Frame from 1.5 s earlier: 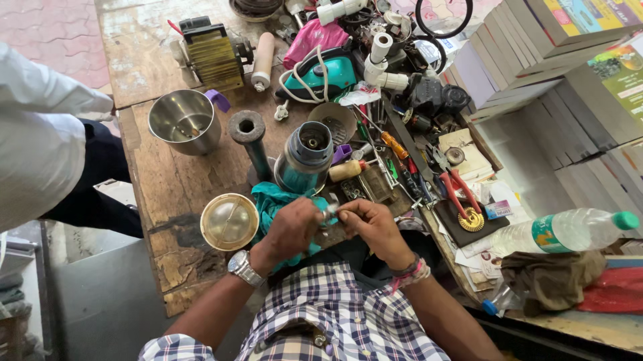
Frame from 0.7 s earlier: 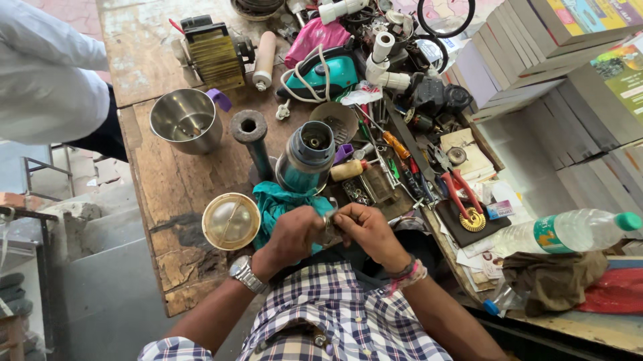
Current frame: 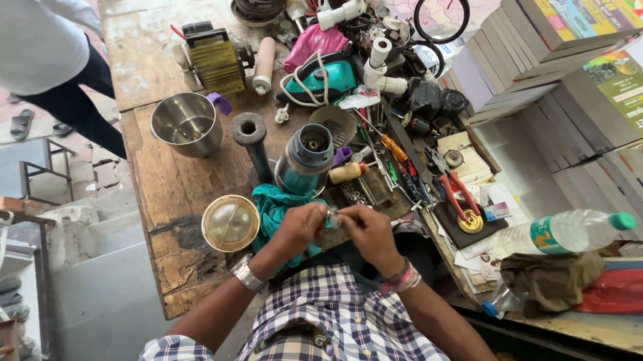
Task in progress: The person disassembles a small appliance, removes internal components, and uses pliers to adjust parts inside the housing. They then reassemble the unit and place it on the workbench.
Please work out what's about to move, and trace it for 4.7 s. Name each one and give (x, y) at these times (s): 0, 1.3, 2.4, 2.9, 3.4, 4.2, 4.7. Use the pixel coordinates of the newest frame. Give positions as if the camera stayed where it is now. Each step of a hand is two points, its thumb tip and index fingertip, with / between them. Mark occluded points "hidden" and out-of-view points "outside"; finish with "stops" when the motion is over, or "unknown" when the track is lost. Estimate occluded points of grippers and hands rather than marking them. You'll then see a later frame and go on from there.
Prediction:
metal mixer blade with shaft: (332, 216) (331, 191) (328, 205) (321, 204) (320, 207) (330, 198) (332, 189)
teal cloth rag: (277, 213) (291, 220) stops
left hand: (322, 207)/(322, 224) (318, 179)/(319, 199) (323, 201)/(314, 206) (318, 189)/(311, 212) (317, 194)/(310, 218) (323, 196)/(318, 201) (326, 185)/(324, 197)
right hand: (341, 219)/(342, 213) (348, 192)/(346, 187) (337, 203)/(333, 201) (337, 215)/(336, 210) (333, 216)/(331, 209) (368, 185)/(369, 194) (387, 167)/(389, 159)

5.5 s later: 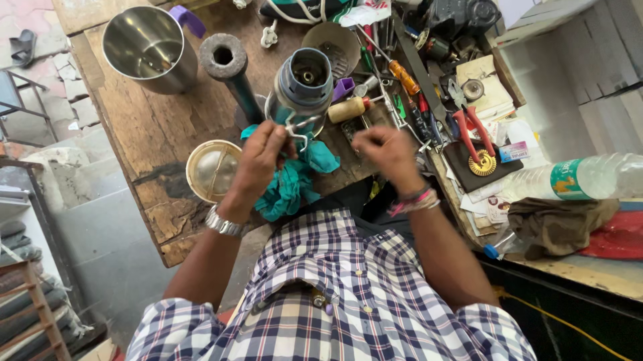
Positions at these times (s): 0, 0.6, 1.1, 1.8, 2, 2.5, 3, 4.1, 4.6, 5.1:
metal mixer blade with shaft: (294, 130) (297, 146) (306, 144) (305, 122) (302, 121) (305, 122) (327, 115) (326, 113) (318, 113) (294, 85)
teal cloth rag: (288, 180) (256, 161) (280, 199) stops
beige oil bottle with red nozzle: (347, 109) (347, 109) (346, 110) (339, 113) (336, 114) (376, 90) (378, 89) (368, 93) (423, 75) (406, 106)
left hand: (281, 129)/(288, 142) (286, 146)/(295, 157) (298, 142)/(300, 147) (295, 129)/(301, 132) (292, 128)/(298, 131) (295, 124)/(302, 132) (316, 116)/(320, 125) (317, 115)/(321, 124) (312, 117)/(314, 119) (281, 100)/(279, 96)
right hand: (352, 142)/(352, 138) (269, 215)/(266, 207) (357, 125)/(357, 103) (346, 110)/(334, 99) (338, 115)/(335, 104) (369, 95)/(387, 63) (378, 99)/(405, 55) (373, 98)/(398, 58) (437, 80)/(463, 53) (394, 95)/(412, 80)

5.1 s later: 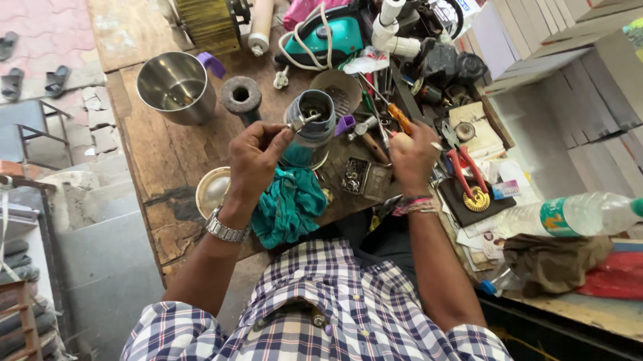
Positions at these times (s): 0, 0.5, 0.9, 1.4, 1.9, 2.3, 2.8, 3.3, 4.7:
steel mixer jar with blue base: (307, 126) (318, 119) (375, 111) (367, 146) (357, 146) (328, 171) (325, 173) (326, 176) (320, 203)
metal mixer blade with shaft: (300, 120) (286, 117) (350, 112) (376, 151) hidden hidden hidden hidden hidden
left hand: (289, 133)/(287, 130) (266, 112)/(277, 128) (335, 126)/(330, 124) (363, 149)/(361, 151) (358, 149)/(355, 151) (351, 173)/(358, 151) (353, 171)/(358, 147) (353, 173)/(356, 147) (338, 198)/(346, 161)
right hand: (393, 134)/(409, 120) (319, 101)/(338, 71) (422, 118)/(397, 112) (393, 134)/(367, 127) (390, 138)/(365, 130) (385, 137)/(363, 130) (387, 135)/(380, 117) (385, 137)/(385, 116) (336, 220)/(365, 133)

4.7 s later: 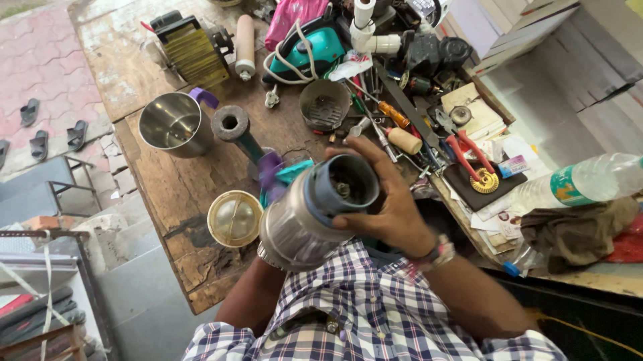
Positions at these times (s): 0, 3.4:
teal cloth rag: (289, 178) (285, 280)
right hand: (336, 226)/(351, 138) (297, 237)/(280, 231)

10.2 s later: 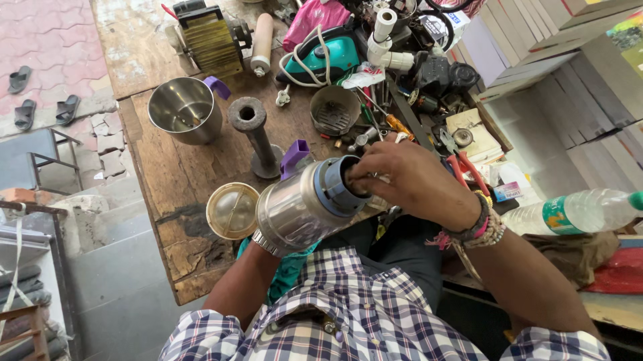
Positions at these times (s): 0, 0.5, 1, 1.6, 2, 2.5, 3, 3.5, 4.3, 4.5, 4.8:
small round beige coupler: (357, 182) (357, 180) (367, 162) (367, 172) (366, 180) (360, 179) (358, 183) (356, 188) (377, 186) (362, 183) (364, 181)
right hand: (358, 186)/(351, 174) (363, 195)/(352, 176) (371, 176)/(365, 163) (390, 158)/(373, 163) (373, 193)/(355, 171) (365, 189)/(354, 175) (376, 174)/(376, 177) (381, 198)/(364, 197) (376, 183)/(369, 173) (382, 191)/(362, 180) (385, 185)/(376, 192)

